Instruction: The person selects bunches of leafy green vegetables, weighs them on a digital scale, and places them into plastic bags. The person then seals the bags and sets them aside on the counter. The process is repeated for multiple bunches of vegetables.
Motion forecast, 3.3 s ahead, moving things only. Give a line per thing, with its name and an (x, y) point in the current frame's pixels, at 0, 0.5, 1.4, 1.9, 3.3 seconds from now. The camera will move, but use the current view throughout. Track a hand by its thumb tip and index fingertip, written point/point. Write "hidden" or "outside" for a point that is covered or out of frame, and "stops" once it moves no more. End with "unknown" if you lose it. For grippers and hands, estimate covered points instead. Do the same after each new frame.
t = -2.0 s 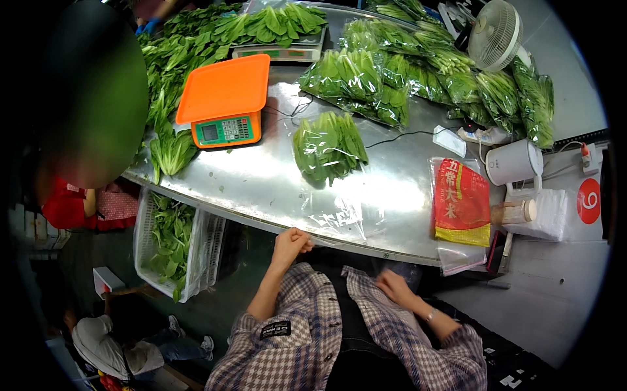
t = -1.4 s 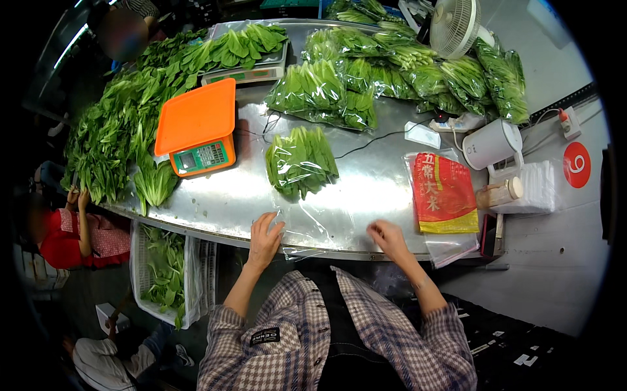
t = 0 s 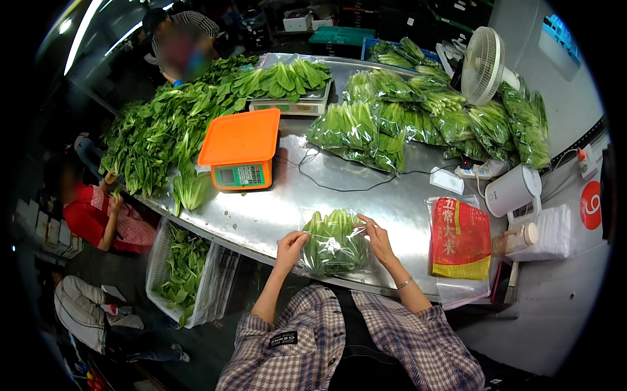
clear plastic bag of greens: (333, 242) (337, 241) (335, 243) (341, 229) (343, 132)
left hand: (304, 236)/(307, 235) (306, 217)/(308, 222) (310, 214)/(301, 203) (311, 209)/(304, 200) (306, 243)/(298, 233)
right hand: (368, 223)/(359, 217) (368, 211)/(362, 209) (332, 220)/(335, 206) (366, 230)/(363, 230) (434, 229)/(446, 213)

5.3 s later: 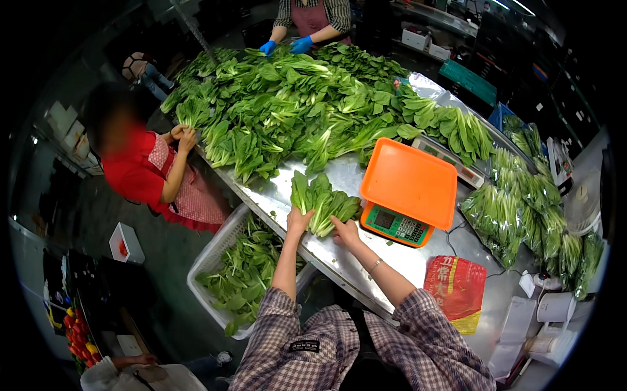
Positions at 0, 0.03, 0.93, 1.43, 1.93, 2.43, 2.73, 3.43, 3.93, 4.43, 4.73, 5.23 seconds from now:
medium bunch of bok choy: (322, 203) (323, 202) (356, 180) (419, 179) stops
large bunch of bok choy: (458, 131) (458, 131) (458, 131) (458, 131) (458, 131) (458, 131) (455, 140) (447, 135) (450, 136) (453, 137) (465, 100) (313, 202)
left hand: (313, 211)/(301, 205) (314, 212)/(302, 205) (343, 209)/(341, 195) (393, 190)/(385, 184) (393, 191)/(378, 185) (453, 124)/(437, 105) (454, 130)/(437, 110) (440, 108)/(419, 88) (451, 119)/(428, 103) (466, 115)/(447, 114) (469, 87)/(455, 74) (295, 211)/(303, 198)
right hand: (330, 219)/(332, 223) (329, 217)/(332, 220) (358, 207)/(363, 201) (422, 194)/(433, 199) (430, 198)/(435, 205) (471, 129)/(487, 125) (460, 134)/(475, 132) (456, 132)/(470, 135) (456, 132)/(468, 133) (463, 134)/(466, 133) (469, 105)/(477, 97) (311, 194)/(285, 179)

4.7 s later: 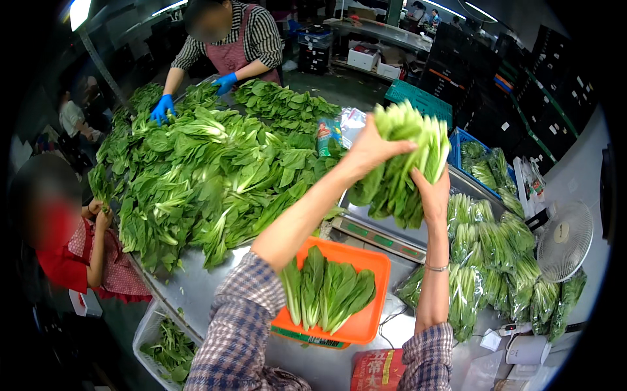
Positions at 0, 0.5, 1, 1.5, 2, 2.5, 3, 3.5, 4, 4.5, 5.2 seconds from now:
large bunch of bok choy: (402, 164) (207, 311) (235, 318) (232, 305) (228, 313) (224, 305) (220, 316) stops
single head of bok choy: (335, 166) (335, 166) (335, 166) (335, 166) (331, 156) (359, 175) (306, 267) (306, 265) (291, 276) stops
left hand: (409, 148)/(387, 123) (187, 326)/(198, 305) (215, 351)/(198, 334) (210, 305)/(200, 290) (203, 315)/(191, 298) (190, 297)/(170, 283) (307, 295)/(293, 272) (250, 307)/(234, 287) (190, 277)/(183, 274) (191, 294)/(188, 291) (202, 309)/(193, 286)
right hand: (409, 171)/(423, 152) (202, 307)/(175, 288) (231, 307)/(196, 295) (287, 205)/(292, 166) (341, 163)/(340, 156) (384, 169)/(377, 159) (333, 247)/(338, 243) (310, 274)/(317, 273) (234, 322)/(234, 315) (202, 316)/(202, 304) (208, 324)/(207, 307)

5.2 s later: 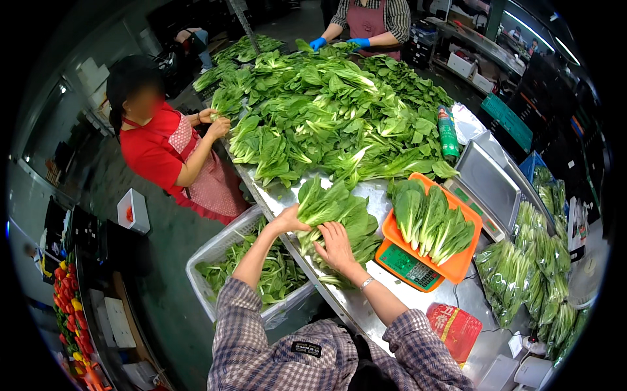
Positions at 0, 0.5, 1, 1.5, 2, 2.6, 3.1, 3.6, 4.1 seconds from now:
small bunch of bok choy: (321, 205) (299, 186) (399, 215) (428, 235) (432, 238) (423, 232) (363, 212) (426, 240) (439, 229)
left hand: (309, 229)/(305, 207) (288, 203)/(302, 204) (370, 232)/(382, 225) (400, 246)/(405, 234) (401, 255)/(405, 243) (403, 249)/(403, 235) (366, 217)/(365, 213) (409, 273)/(410, 251) (420, 251)/(421, 236)
right hand: (317, 242)/(322, 225) (323, 220)/(321, 215) (402, 234)/(393, 230) (425, 249)/(414, 245) (430, 246)/(425, 242) (415, 254)/(416, 244) (402, 281)/(403, 270) (423, 250)/(422, 241) (439, 247)/(435, 243)

